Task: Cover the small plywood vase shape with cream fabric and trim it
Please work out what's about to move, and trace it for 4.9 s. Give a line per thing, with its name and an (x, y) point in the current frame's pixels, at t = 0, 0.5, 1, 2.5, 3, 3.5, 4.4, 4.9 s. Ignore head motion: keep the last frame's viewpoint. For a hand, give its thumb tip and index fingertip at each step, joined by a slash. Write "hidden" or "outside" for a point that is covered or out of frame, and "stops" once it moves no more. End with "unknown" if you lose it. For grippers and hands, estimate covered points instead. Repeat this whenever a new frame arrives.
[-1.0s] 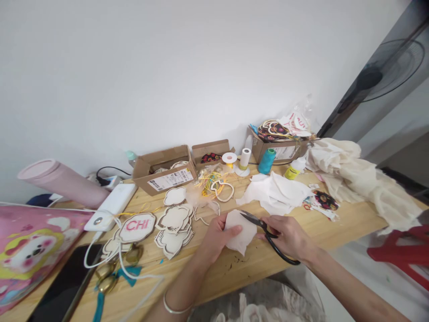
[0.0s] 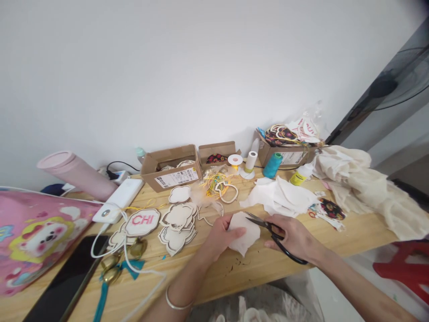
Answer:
black scissors: (274, 232) (268, 231) (268, 231) (269, 230) (270, 230) (272, 230) (276, 238) (277, 241)
plywood vase shape covered with cream fabric: (243, 233) (242, 232) (242, 234) (240, 233) (240, 236) (240, 239) (232, 222) (246, 229)
left hand: (248, 230)/(249, 220) (248, 230)/(249, 219) (248, 232)/(249, 223) (246, 233)/(246, 218) (245, 236)/(248, 223) (244, 240)/(249, 232) (238, 220)/(234, 213) (253, 227)/(250, 217)
right hand: (264, 243)/(264, 227) (258, 235)/(259, 222) (259, 235)/(264, 230) (259, 239)/(261, 228) (259, 236)/(261, 225) (265, 232)/(268, 226) (267, 241)/(272, 238) (269, 242)/(268, 231)

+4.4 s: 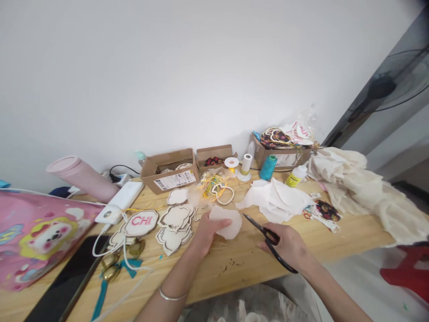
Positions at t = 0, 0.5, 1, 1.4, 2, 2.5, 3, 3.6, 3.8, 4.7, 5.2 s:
plywood vase shape covered with cream fabric: (226, 223) (239, 230) (238, 224) stops
left hand: (232, 220)/(229, 213) (245, 227)/(243, 217) (245, 223)/(244, 214) (243, 223)/(242, 214) (242, 222)/(241, 214) (242, 224)/(240, 215) (243, 222)/(241, 214) (242, 221)/(240, 212) (243, 222)/(241, 213) (242, 221)/(240, 212) (242, 225)/(241, 216)
right hand: (260, 241)/(265, 238) (262, 242)/(261, 231) (263, 235)/(260, 227) (260, 236)/(258, 232) (255, 239)/(255, 234) (258, 236)/(261, 239) (259, 238)/(260, 226) (262, 233)/(261, 227) (260, 233)/(261, 226) (259, 230)/(262, 225) (265, 230)/(268, 226)

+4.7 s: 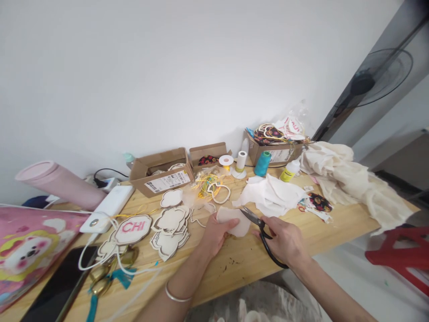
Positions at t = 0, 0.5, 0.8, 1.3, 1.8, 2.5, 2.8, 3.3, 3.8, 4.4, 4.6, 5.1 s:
black scissors: (264, 230) (270, 230) (274, 232) (274, 237) (265, 234) (265, 231) (267, 230) (276, 230) (271, 229) (265, 221) (268, 222) (273, 230)
plywood vase shape covered with cream fabric: (234, 222) (235, 223) (236, 223) (230, 216) (232, 217) (232, 218) (233, 219) (231, 216) (232, 217) (232, 222) (233, 220) (228, 215)
left hand: (239, 220)/(237, 211) (240, 223)/(239, 215) (241, 224)/(237, 213) (235, 215)/(230, 204) (238, 217)/(232, 206) (238, 217)/(233, 207) (238, 219)/(234, 208) (237, 217)/(231, 209) (237, 217)/(231, 206) (239, 222)/(236, 211) (239, 221)/(234, 209) (234, 216)/(232, 208)
right hand: (257, 227)/(260, 222) (262, 227)/(266, 222) (265, 231)/(270, 231) (264, 244)/(264, 234) (259, 232)/(261, 225) (257, 229)/(261, 226) (261, 226)/(265, 226) (265, 230)/(263, 233) (259, 226)/(259, 226) (252, 218)/(254, 211) (261, 219)/(256, 214) (278, 217)/(261, 219)

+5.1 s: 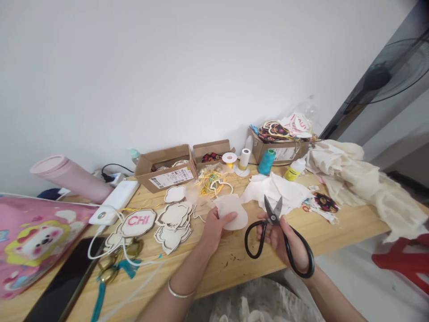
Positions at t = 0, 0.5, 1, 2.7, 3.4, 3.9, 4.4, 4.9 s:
black scissors: (276, 229) (277, 226) (266, 215) (265, 235) (272, 223) (273, 242) stops
plywood vase shape covered with cream fabric: (231, 212) (232, 211) (241, 221) (260, 231) (237, 220) (238, 227) stops
left hand: (236, 213)/(234, 205) (235, 211)/(233, 202) (240, 215)/(245, 211) (258, 232)/(250, 229) (241, 219)/(238, 212) (240, 222)/(237, 213) (244, 222)/(239, 214) (244, 223)/(241, 214)
right hand: (281, 216)/(264, 217) (272, 219)/(263, 208) (249, 219)/(251, 209) (262, 223)/(255, 224) (258, 221)/(255, 208) (260, 237)/(264, 254) (262, 236)/(253, 242) (258, 239)/(249, 233)

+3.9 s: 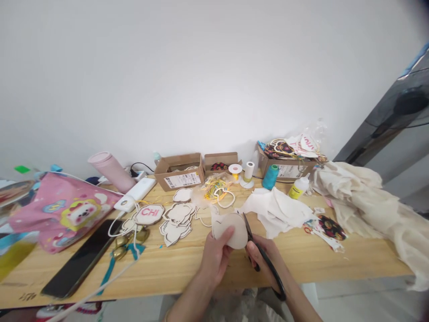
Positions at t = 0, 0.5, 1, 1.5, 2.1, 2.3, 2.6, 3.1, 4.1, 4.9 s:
black scissors: (258, 249) (259, 247) (260, 250) (265, 251) (271, 253) (272, 253) (271, 254) (268, 251) (276, 254) (271, 252)
plywood vase shape covered with cream fabric: (230, 230) (232, 230) (232, 231) (232, 233) (234, 234) (234, 234) (234, 234) (237, 235) (238, 236) (236, 230)
left hand: (232, 226)/(231, 218) (235, 225)/(233, 219) (235, 227)/(234, 219) (236, 229)/(235, 221) (238, 230)/(237, 222) (238, 230)/(238, 222) (238, 231)/(239, 223) (241, 233)/(240, 225) (243, 237)/(242, 227) (242, 230)/(240, 220)
right hand: (246, 241)/(249, 259) (247, 240)/(241, 247) (246, 245)/(241, 240) (250, 245)/(250, 251) (258, 248)/(259, 257) (258, 250)/(260, 258) (261, 254)/(255, 253) (261, 250)/(252, 250) (262, 251)/(268, 261) (263, 248)/(257, 254)

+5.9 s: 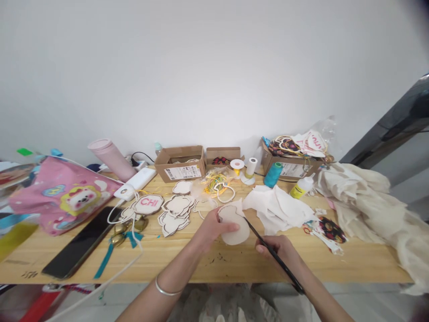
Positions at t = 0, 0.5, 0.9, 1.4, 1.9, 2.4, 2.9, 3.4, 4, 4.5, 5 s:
black scissors: (269, 250) (269, 250) (271, 252) (269, 252) (271, 252) (272, 252) (272, 253) (271, 252) (268, 252) (275, 258) (268, 241)
plywood vase shape covered with cream fabric: (233, 224) (232, 223) (234, 226) (233, 227) (235, 229) (235, 230) (234, 231) (233, 231) (231, 232) (233, 231) (220, 200)
left hand: (241, 226)/(238, 212) (240, 226)/(239, 218) (242, 231)/(241, 223) (240, 231)/(241, 222) (243, 234)/(244, 225) (243, 235)/(244, 225) (242, 236)/(244, 226) (241, 236)/(243, 227) (238, 236)/(240, 227) (241, 234)/(242, 224) (221, 196)/(223, 192)
right hand: (255, 244)/(265, 258) (258, 254)/(255, 252) (256, 248)/(261, 257) (257, 255)/(259, 255) (259, 251)/(261, 257) (258, 249)/(265, 261) (257, 252)/(270, 261) (265, 261)/(260, 257) (254, 252)/(262, 257) (275, 273)/(262, 258) (265, 228)/(250, 227)

